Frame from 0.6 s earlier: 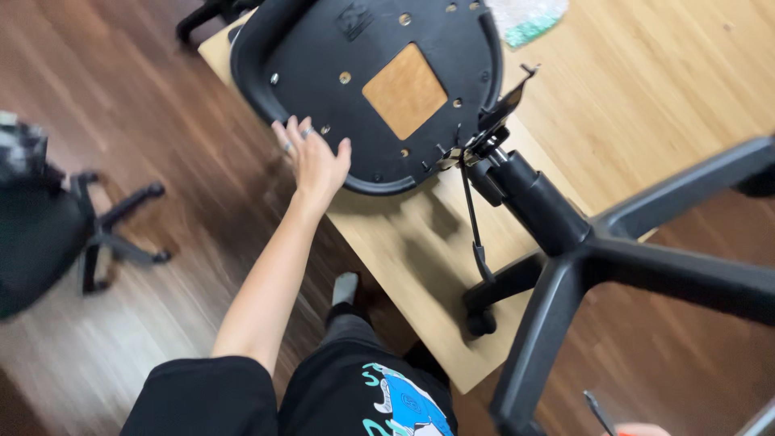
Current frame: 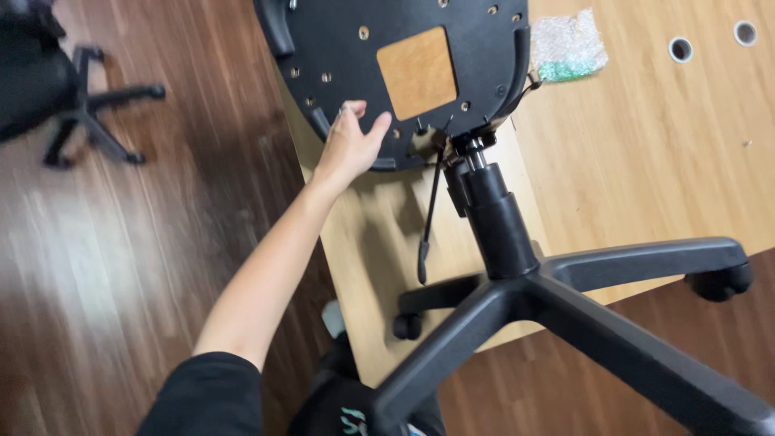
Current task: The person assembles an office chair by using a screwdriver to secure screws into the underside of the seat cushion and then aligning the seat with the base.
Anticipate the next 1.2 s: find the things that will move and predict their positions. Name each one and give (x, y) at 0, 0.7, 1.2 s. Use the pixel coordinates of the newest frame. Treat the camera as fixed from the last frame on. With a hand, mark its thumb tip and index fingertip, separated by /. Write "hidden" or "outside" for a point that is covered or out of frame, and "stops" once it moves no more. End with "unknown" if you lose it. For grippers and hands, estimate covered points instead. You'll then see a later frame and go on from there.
screwdriver with orange and blue handle: (629, 368) (750, 231) (764, 156)
left hand: (392, 114)/(363, 101) (495, 294)/(457, 261) (472, 268)/(449, 265)
right hand: (692, 393)/(687, 392) (720, 254)/(717, 257) (722, 155)/(732, 154)

